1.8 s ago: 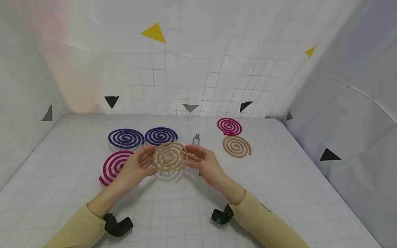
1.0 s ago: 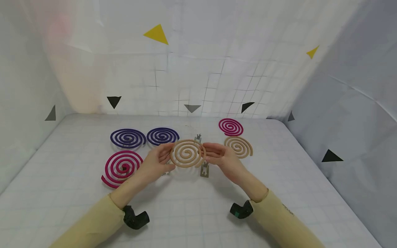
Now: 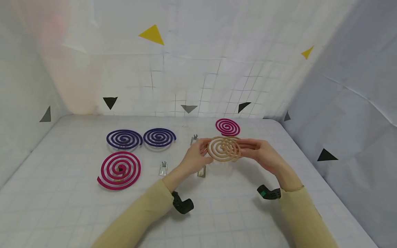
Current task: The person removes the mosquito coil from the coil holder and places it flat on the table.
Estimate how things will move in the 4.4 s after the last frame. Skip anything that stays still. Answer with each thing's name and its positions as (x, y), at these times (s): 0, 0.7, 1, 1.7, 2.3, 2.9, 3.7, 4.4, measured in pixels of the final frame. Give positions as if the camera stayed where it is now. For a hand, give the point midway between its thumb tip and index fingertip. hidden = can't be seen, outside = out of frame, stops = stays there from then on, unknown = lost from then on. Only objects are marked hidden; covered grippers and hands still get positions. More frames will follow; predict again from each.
beige mosquito coil: (224, 149) (236, 157) (238, 163) (245, 169) stops
left hand: (216, 149) (231, 157) (234, 161) (239, 166) (239, 166) (239, 165) (238, 162) (215, 146)
right hand: (242, 146) (255, 154) (257, 159) (261, 164) (261, 162) (260, 162) (258, 156) (243, 145)

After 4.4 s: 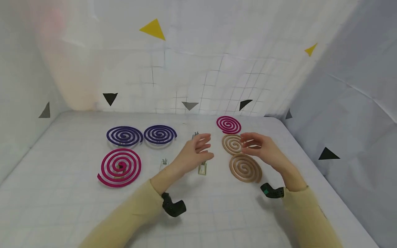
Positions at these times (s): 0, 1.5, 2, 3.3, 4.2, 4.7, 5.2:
purple mosquito coil: (160, 134) (160, 134) (160, 134) (160, 134) (160, 131) (168, 128) (189, 124)
left hand: (216, 144) (150, 129) (148, 131) (150, 134) (150, 132) (159, 130) (183, 126)
right hand: (245, 143) (178, 128) (178, 134) (176, 136) (177, 133) (184, 131) (205, 126)

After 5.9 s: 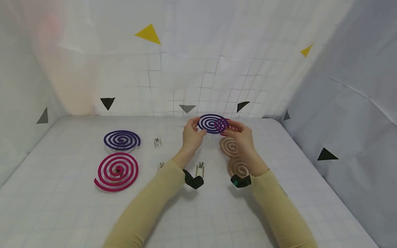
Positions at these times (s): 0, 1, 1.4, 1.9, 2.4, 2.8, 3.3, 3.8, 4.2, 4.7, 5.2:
purple mosquito coil: (213, 124) (237, 129) (246, 134) (252, 134) (253, 134) (253, 132) stops
left hand: (207, 124) (233, 130) (243, 134) (248, 135) (250, 134) (252, 134) (252, 134) (252, 136) (253, 135) (251, 134) (239, 128)
right hand: (230, 126) (254, 130) (263, 134) (267, 135) (268, 138) (268, 136) (266, 134) (267, 133) (267, 133) (267, 133) (258, 124)

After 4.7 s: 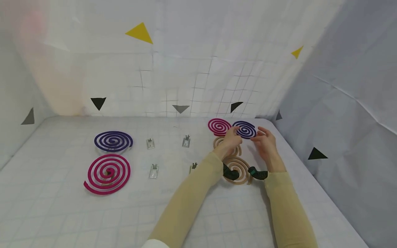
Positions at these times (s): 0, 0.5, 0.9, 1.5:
left hand: (244, 134) (232, 128) (215, 127) (179, 137)
right hand: (260, 133) (251, 124) (238, 123) (223, 127)

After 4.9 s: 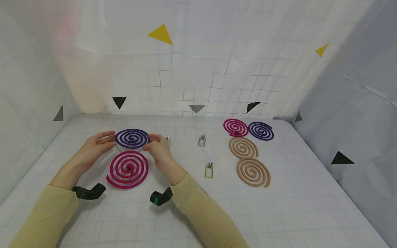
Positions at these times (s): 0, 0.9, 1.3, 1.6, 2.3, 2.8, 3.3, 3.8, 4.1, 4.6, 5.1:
purple mosquito coil: (133, 138) (132, 135) (132, 135) (132, 134) (134, 132) (134, 132) (139, 132) (153, 132) (163, 134) (186, 135) (208, 137)
left hand: (119, 136) (119, 134) (118, 133) (119, 133) (121, 131) (121, 130) (126, 130) (139, 131) (149, 136) (174, 138) (201, 139)
right hand: (149, 142) (151, 139) (152, 137) (152, 135) (154, 133) (153, 132) (159, 133) (174, 133) (184, 134) (207, 136) (230, 138)

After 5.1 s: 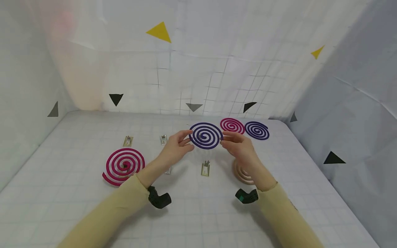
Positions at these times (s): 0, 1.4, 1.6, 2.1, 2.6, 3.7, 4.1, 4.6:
purple mosquito coil: (205, 136) (252, 141) (258, 144) (268, 150) stops
left hand: (198, 138) (247, 141) (254, 145) (262, 151) (267, 152) (267, 151) (266, 150) (256, 150)
right hand: (226, 137) (272, 140) (277, 143) (288, 151) (291, 151) (288, 148) (284, 145) (278, 142)

